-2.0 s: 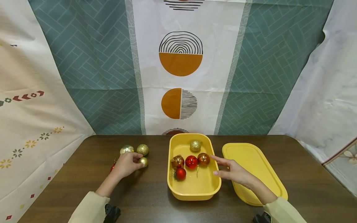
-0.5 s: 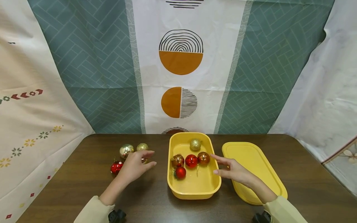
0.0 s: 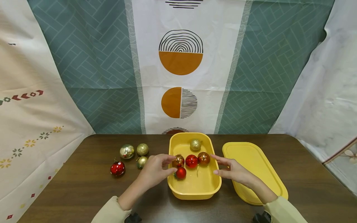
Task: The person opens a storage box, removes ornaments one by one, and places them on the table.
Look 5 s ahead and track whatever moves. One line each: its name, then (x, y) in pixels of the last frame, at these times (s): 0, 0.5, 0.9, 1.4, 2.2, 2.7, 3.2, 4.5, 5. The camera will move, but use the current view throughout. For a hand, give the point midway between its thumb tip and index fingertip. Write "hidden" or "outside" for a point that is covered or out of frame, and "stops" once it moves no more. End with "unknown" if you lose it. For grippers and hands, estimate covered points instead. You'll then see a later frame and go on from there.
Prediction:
matte red ball ornament with green sprig: (181, 173) (181, 173) (183, 171) (184, 173) (185, 173) (182, 170) (165, 162) (131, 172) (130, 175)
left hand: (174, 165) (185, 168) (181, 172) (179, 171) (185, 174) (182, 169) (164, 161) (130, 172) (129, 174)

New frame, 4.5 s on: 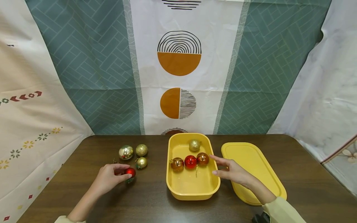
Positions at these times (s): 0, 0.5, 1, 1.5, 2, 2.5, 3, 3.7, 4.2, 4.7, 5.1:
matte red ball ornament with green sprig: (130, 173) (129, 175) (130, 176) (130, 176) (131, 175) (142, 179) stops
left hand: (129, 173) (128, 175) (128, 174) (129, 174) (129, 171) (145, 164) (171, 160) (181, 164) (178, 166) stops

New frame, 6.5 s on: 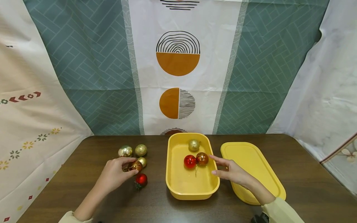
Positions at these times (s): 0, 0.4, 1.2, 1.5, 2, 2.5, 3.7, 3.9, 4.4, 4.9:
shiny copper ball ornament: (136, 167) (129, 172) (128, 175) (128, 175) (126, 176) hidden (119, 180) stops
left hand: (135, 166) (128, 172) (127, 174) (127, 174) (127, 172) (143, 162) (190, 159) stops

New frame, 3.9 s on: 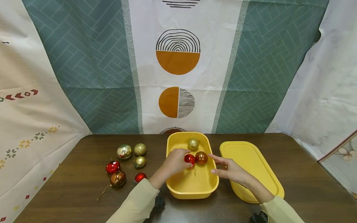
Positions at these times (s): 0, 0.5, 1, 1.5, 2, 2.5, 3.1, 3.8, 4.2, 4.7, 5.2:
shiny red ball ornament: (189, 160) (190, 160) (190, 160) (183, 160) (166, 157) (142, 156) (130, 162) (130, 165) (129, 167) stops
left hand: (190, 159) (190, 161) (189, 160) (182, 158) (166, 157) (141, 156) (128, 163) (128, 165) (129, 167) (128, 167) (130, 162)

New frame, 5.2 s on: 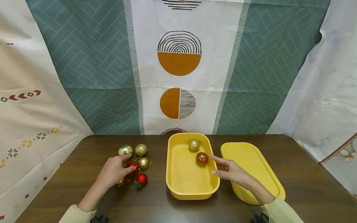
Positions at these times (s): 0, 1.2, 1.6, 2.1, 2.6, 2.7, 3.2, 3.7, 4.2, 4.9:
shiny copper ball ornament: (202, 159) (202, 159) (202, 159) (202, 160) (203, 164) (203, 164) (199, 163) (182, 156) (156, 159) (129, 176)
left hand: (131, 162) (191, 159) (199, 159) (200, 160) (201, 164) (201, 164) (196, 162) (178, 156) (152, 160) (125, 177)

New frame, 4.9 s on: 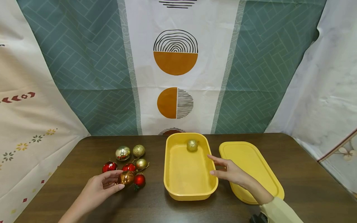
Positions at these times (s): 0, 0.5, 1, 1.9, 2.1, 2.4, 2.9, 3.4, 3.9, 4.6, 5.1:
shiny copper ball ornament: (126, 178) (126, 187) (126, 190) (126, 188) (126, 188) (122, 187) stops
glittery gold ball ornament: (192, 146) (192, 146) (192, 146) (192, 146) (192, 146) (192, 146) (192, 146) (192, 146) (192, 146) (195, 149) (199, 154)
left hand: (122, 179) (122, 188) (123, 191) (123, 188) (123, 186) (130, 176) (164, 158) (183, 151) (191, 146) (192, 149) (195, 153)

